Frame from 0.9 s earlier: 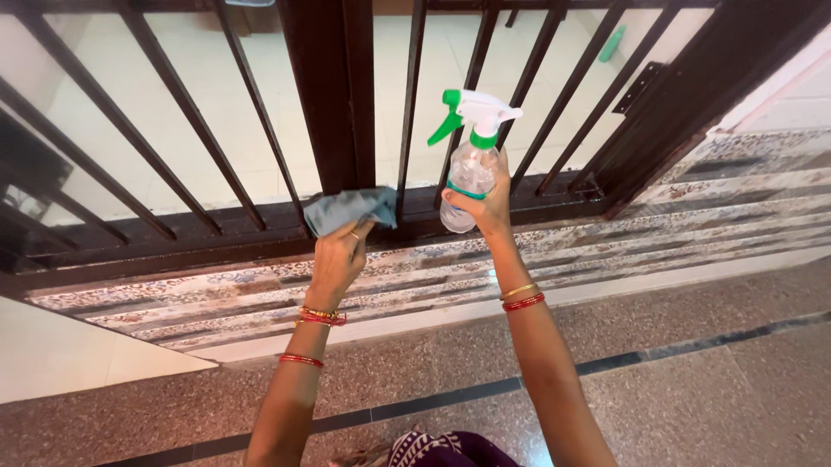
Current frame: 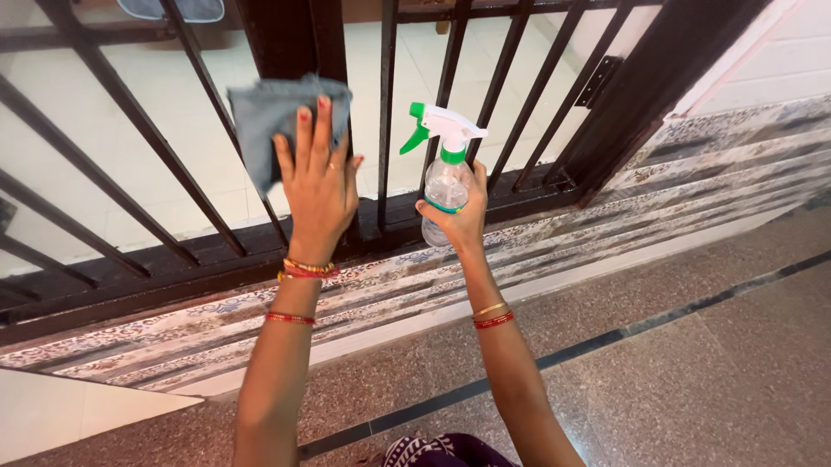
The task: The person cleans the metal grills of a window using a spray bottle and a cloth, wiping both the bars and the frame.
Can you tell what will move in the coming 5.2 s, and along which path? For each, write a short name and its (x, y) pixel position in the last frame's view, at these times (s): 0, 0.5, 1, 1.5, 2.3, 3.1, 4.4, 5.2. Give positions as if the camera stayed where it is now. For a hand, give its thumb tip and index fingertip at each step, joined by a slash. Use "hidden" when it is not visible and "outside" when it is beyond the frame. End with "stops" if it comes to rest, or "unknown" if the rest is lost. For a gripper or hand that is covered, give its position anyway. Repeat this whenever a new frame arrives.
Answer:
blue-grey cleaning cloth: (286, 123) (329, 198) (220, 26) (335, 217) (96, 87) (185, 110) (119, 205) (120, 204)
clear spray bottle with white and green trigger: (447, 176) (448, 182) (444, 183) (451, 182) (435, 208) (341, 243) (283, 286) (274, 312)
left hand: (358, 156)/(347, 134) (374, 221)/(363, 205) (365, 40)/(356, 1) (359, 239)/(371, 213) (137, 138)/(43, 96) (226, 149)/(243, 134) (101, 214)/(79, 179) (100, 227)/(74, 184)
right hand: (418, 204)/(445, 165) (423, 207)/(440, 175) (418, 210)/(433, 182) (427, 211)/(442, 182) (406, 231)/(439, 196) (305, 271)/(333, 232) (252, 321)/(283, 279) (251, 351)/(260, 295)

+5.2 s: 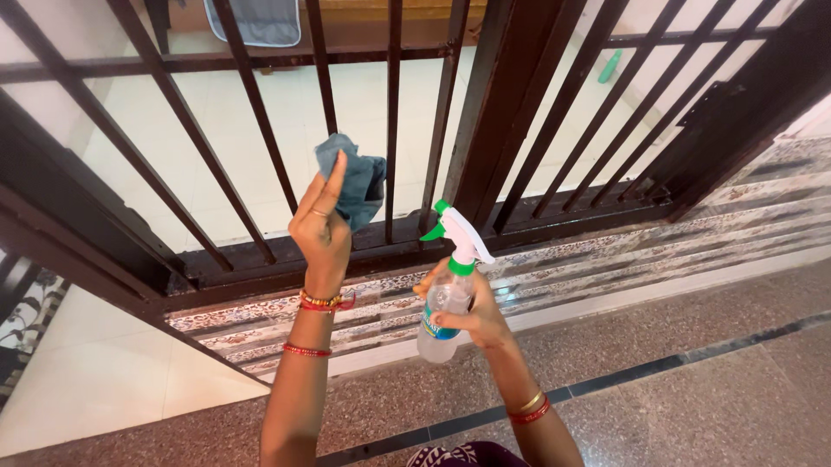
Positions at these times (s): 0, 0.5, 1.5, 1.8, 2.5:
blue-grey cleaning cloth: (355, 180) (368, 235) (276, 135) (326, 133) (336, 177)
clear spray bottle with white and green trigger: (453, 285) (427, 292) (443, 311) (439, 321) (453, 332)
left hand: (325, 201)/(339, 160) (361, 245)/(373, 219) (224, 165)/(191, 119) (304, 139)/(308, 114) (342, 190)/(333, 191)
right hand: (435, 318)/(437, 271) (414, 336)/(408, 241) (419, 361)/(436, 255) (414, 367)/(434, 264) (427, 373)/(442, 289)

